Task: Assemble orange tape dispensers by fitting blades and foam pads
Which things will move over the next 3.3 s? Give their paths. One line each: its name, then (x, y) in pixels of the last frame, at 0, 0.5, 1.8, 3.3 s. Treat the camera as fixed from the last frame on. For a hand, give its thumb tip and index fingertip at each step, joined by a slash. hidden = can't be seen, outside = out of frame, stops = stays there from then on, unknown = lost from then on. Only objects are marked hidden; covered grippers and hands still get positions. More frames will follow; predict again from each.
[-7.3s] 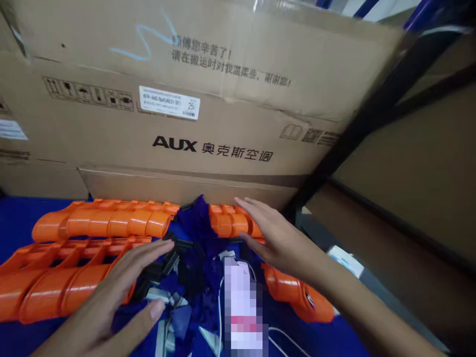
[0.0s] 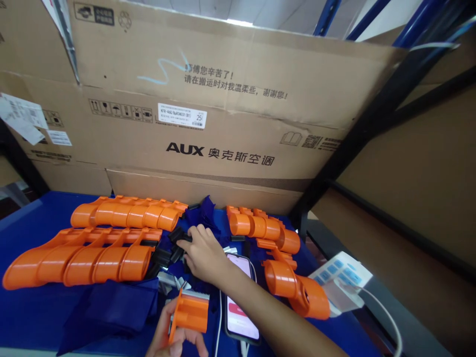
serrated metal blade: (196, 295) (188, 287) (186, 286) (192, 290)
left hand: (179, 334)/(190, 296) (175, 321)/(185, 292) (190, 303)/(181, 289) (198, 306)/(184, 281)
right hand: (186, 252)/(183, 244) (186, 248)/(186, 245) (207, 252)/(204, 252) (211, 320)/(211, 332)

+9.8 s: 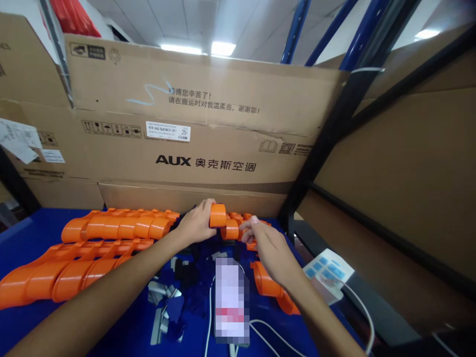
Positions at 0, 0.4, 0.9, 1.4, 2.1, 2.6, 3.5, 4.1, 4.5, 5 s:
orange tape dispenser: (217, 215) (217, 221) (214, 227) stops
orange tape dispenser: (231, 229) (231, 228) (233, 215) (158, 298) (180, 308) (179, 312) (173, 308) (175, 312) (154, 315) (164, 312)
serrated metal blade: hidden hidden hidden hidden hidden hidden (206, 259) (185, 268) (164, 264) (171, 264)
left hand: (218, 221)/(218, 208) (215, 227)/(215, 217) (216, 221)/(217, 207) (167, 247)/(177, 254) (185, 275)/(179, 263) (183, 277)/(181, 259) (173, 265)/(174, 259) (178, 280)/(173, 259) (156, 271)/(153, 260) (166, 272)/(158, 256)
right hand: (253, 217)/(240, 234) (229, 234)/(225, 217) (234, 232)/(226, 205) (217, 240)/(214, 245) (223, 252)/(220, 253) (204, 277)/(198, 266) (211, 258)/(207, 268) (201, 290)/(187, 259) (196, 281)/(190, 258) (190, 280)/(196, 256)

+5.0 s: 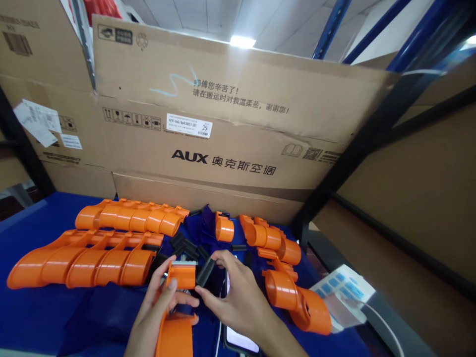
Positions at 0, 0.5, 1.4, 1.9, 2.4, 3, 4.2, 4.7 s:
orange tape dispenser: (176, 312) (182, 319) (185, 320) (177, 319) (174, 318) (172, 316) (180, 321) (184, 324)
serrated metal blade: (184, 263) (192, 270) (195, 282) (184, 282) (181, 281) (179, 277) (186, 279) (188, 276)
black roller pad: (205, 272) (198, 284) (199, 293) (182, 292) (180, 291) (177, 286) (185, 288) (187, 286)
small dark blue piece: hidden hidden hidden hidden hidden hidden (213, 287) (204, 291)
left hand: (180, 272)/(169, 253) (191, 283)/(180, 255) (200, 307)/(192, 269) (187, 297)/(177, 274) (186, 297)/(175, 272) (183, 290)/(174, 272) (191, 291)/(183, 275) (196, 291)/(187, 274)
right hand: (204, 283)/(211, 258) (200, 290)/(213, 292) (213, 303)/(208, 299) (215, 270)/(216, 257) (205, 271)/(208, 260) (204, 273)/(203, 269) (215, 287)/(221, 290) (210, 303)/(207, 297)

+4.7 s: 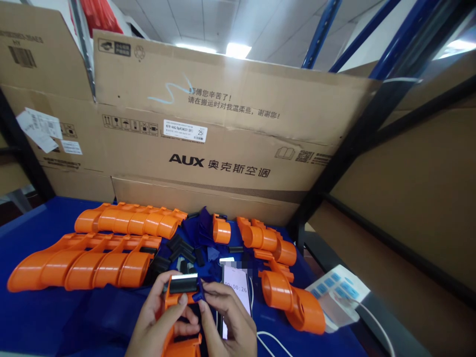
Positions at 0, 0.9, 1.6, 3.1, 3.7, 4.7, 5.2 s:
orange tape dispenser: (180, 322) (184, 329) (181, 318) hidden (202, 313) (211, 294) (198, 296)
serrated metal blade: (184, 277) hidden hidden hidden hidden hidden (171, 298)
small dark blue piece: (199, 291) (180, 310) (176, 308) hidden (189, 299) hidden hidden
large dark blue piece: hidden hidden hidden (226, 283) (223, 306) hidden hidden
left hand: (191, 290)/(183, 275) (185, 312)/(187, 286) (174, 302)/(185, 287) unknown
right hand: (205, 302)/(202, 296) (188, 305)/(192, 297) (198, 214)/(201, 207) (230, 302)/(225, 270) (223, 325)/(216, 280) (229, 345)/(226, 290) outside/(223, 286)

